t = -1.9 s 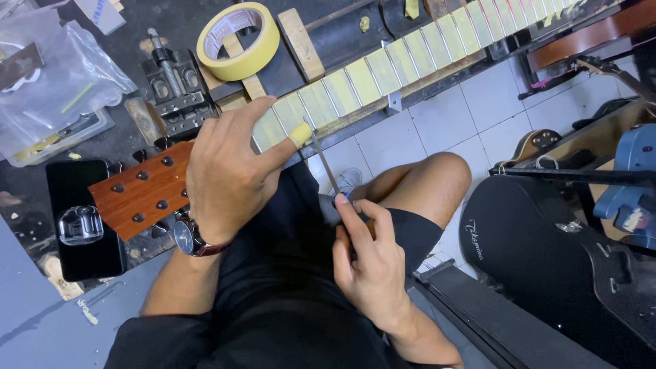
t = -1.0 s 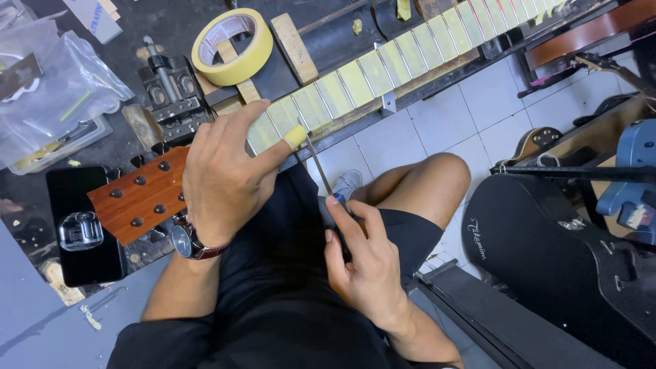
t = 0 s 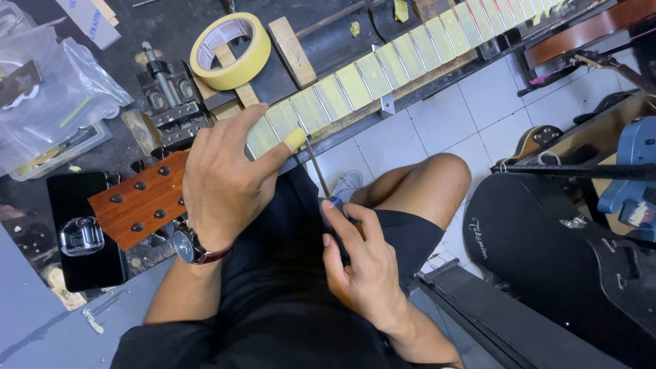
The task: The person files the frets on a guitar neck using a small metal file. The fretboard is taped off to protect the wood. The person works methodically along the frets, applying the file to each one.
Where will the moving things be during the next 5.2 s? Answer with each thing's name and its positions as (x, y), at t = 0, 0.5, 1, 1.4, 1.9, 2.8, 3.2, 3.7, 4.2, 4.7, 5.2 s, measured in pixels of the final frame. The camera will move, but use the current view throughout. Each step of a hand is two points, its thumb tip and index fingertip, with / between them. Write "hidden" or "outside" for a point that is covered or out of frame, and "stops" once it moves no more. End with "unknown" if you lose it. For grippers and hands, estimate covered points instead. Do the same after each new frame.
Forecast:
small metal file with black and blue handle: (324, 189) (331, 195) (333, 196) (334, 197) (328, 190) (327, 164) (348, 172) (327, 181) (325, 179) (327, 182) (332, 183)
left hand: (282, 142)/(281, 147) (278, 140)/(290, 137) (274, 141)/(287, 139) (278, 140)/(291, 134) (273, 141)/(286, 141) (281, 145)/(281, 140) (287, 147)/(283, 145) (283, 143)/(282, 144) (283, 144)/(281, 143) (283, 144)/(283, 141) (283, 144)/(284, 137)
right hand: (332, 234)/(327, 204) (341, 235)/(340, 205) (350, 240)/(349, 205) (351, 241)/(350, 205) (344, 232)/(344, 195) (340, 210)/(344, 171) (360, 220)/(364, 181) (340, 222)/(339, 188) (338, 220)/(337, 186) (342, 223)/(340, 186) (343, 223)/(341, 188)

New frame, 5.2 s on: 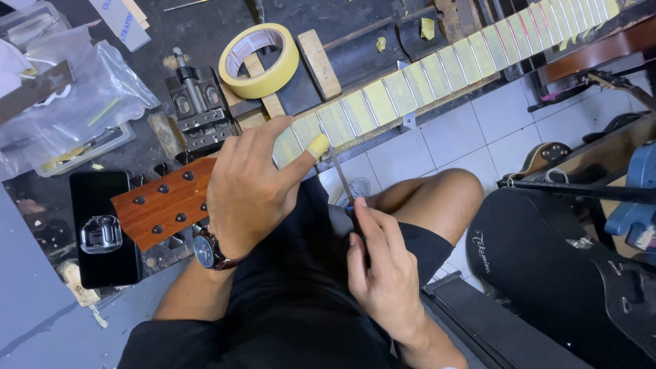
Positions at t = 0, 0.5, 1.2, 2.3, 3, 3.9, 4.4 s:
small metal file with black and blue handle: (350, 196) (349, 197) (349, 197) (338, 157) (374, 193) (372, 194) (361, 192)
left hand: (304, 155)/(307, 149) (308, 155)/(307, 148) (304, 155)/(307, 152) (303, 157)/(303, 153) (322, 160)/(308, 124) (315, 157)/(306, 149) (312, 160)/(305, 145)
right hand: (358, 236)/(359, 202) (359, 240)/(362, 204) (358, 238)/(360, 203) (350, 202)/(353, 160) (385, 234)/(389, 199) (378, 236)/(387, 196) (373, 236)/(377, 195)

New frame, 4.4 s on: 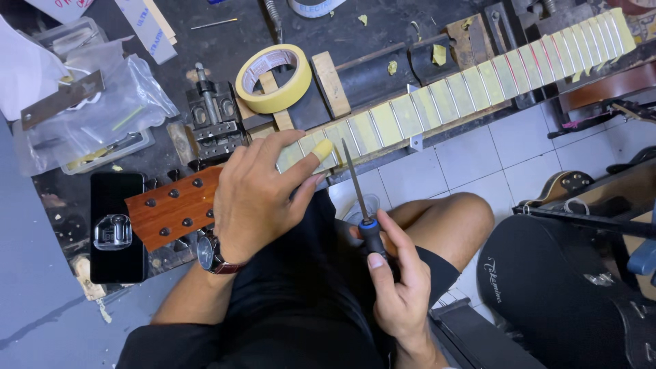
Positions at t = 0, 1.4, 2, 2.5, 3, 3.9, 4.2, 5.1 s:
small metal file with black and blue handle: (364, 209) (355, 209) (373, 201) (364, 194) (346, 177) (373, 203) (366, 200) (367, 216)
left hand: (318, 174)/(312, 159) (318, 173)/(312, 159) (319, 173)/(315, 166) (319, 176)/(313, 159) (320, 179)/(315, 159) (322, 175)/(313, 157) (320, 174)/(312, 156) (320, 170)/(312, 177)
right hand: (373, 254)/(380, 212) (366, 253)/(371, 212) (380, 242)/(388, 204) (373, 235)/(379, 197) (356, 217)/(361, 179) (383, 246)/(389, 206) (377, 245)/(382, 205) (383, 253)/(382, 220)

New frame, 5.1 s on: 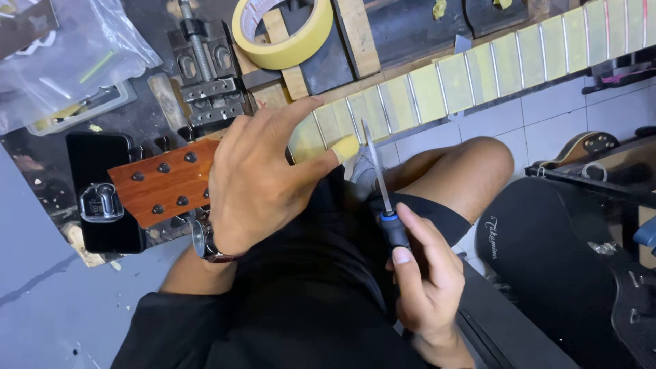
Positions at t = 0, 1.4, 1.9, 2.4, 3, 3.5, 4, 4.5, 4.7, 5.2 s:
small metal file with black and blue handle: (385, 201) (375, 146) (379, 206) (393, 182) (380, 216) (375, 193) (370, 175) (375, 180) (381, 219) (383, 200)
left hand: (334, 149)/(325, 158) (330, 148)/(326, 157) (337, 156)/(314, 106) (328, 142)/(327, 160) (338, 150)/(327, 135) (339, 147)/(338, 148) (343, 148)/(325, 119) (331, 143)/(334, 158) (336, 154)/(317, 110) (330, 142)/(335, 155)
right hand: (401, 245)/(402, 207) (391, 195)/(391, 151) (395, 248)/(392, 212) (405, 227)/(408, 186) (389, 260)/(394, 229) (384, 236)/(386, 204) (380, 221)/(381, 182) (389, 229)/(395, 189) (390, 260)/(396, 231) (397, 247)/(400, 207)

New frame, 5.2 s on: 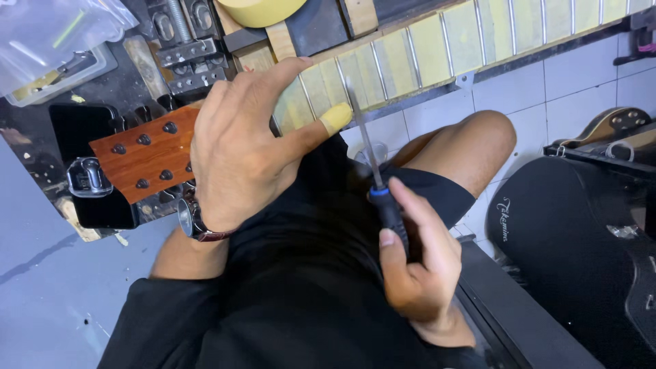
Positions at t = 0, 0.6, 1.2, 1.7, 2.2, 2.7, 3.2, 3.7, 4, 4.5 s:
small metal file with black and blue handle: (376, 176) (378, 186) (380, 190) (379, 199) (393, 155) (397, 170) (366, 171) (360, 149) (368, 168) (367, 166)
left hand: (316, 111)/(322, 125) (312, 109)/(328, 113) (317, 112)/(323, 110) (328, 122)/(308, 95) (304, 117)/(320, 128) (284, 122)/(321, 132) (299, 116)/(327, 120) (298, 112)/(328, 116) (312, 120)/(325, 119) (316, 125)/(324, 120)
right hand: (391, 227)/(395, 184) (396, 237)/(399, 193) (399, 244)/(400, 198) (396, 248)/(398, 208) (400, 213)/(412, 161) (400, 226)/(418, 178) (375, 227)/(385, 183) (371, 200)/(372, 156) (378, 217)/(381, 175) (378, 213)/(374, 172)

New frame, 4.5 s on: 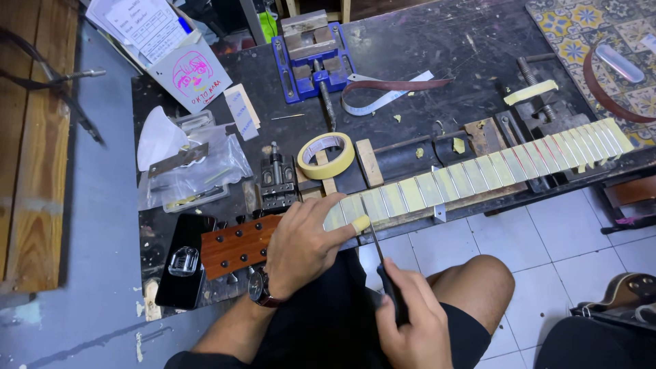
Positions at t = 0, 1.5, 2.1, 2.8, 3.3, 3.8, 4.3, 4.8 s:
small metal file with black and blue handle: (380, 257) (386, 266) (392, 283) (384, 267) (381, 253) (378, 240) (372, 224) (385, 267)
left hand: (347, 230)/(353, 227) (356, 229)/(344, 200) (356, 223)/(353, 217) (349, 220)/(349, 231) (346, 216)/(358, 218) (343, 218)/(355, 221) (344, 215)/(353, 222) (342, 218)/(349, 230)
right hand: (389, 295)/(385, 261) (400, 306)/(401, 273) (404, 322)/(405, 293) (395, 309)/(390, 278) (385, 289)/(388, 257) (384, 278)/(388, 245) (378, 260)/(385, 231) (393, 304)/(396, 281)

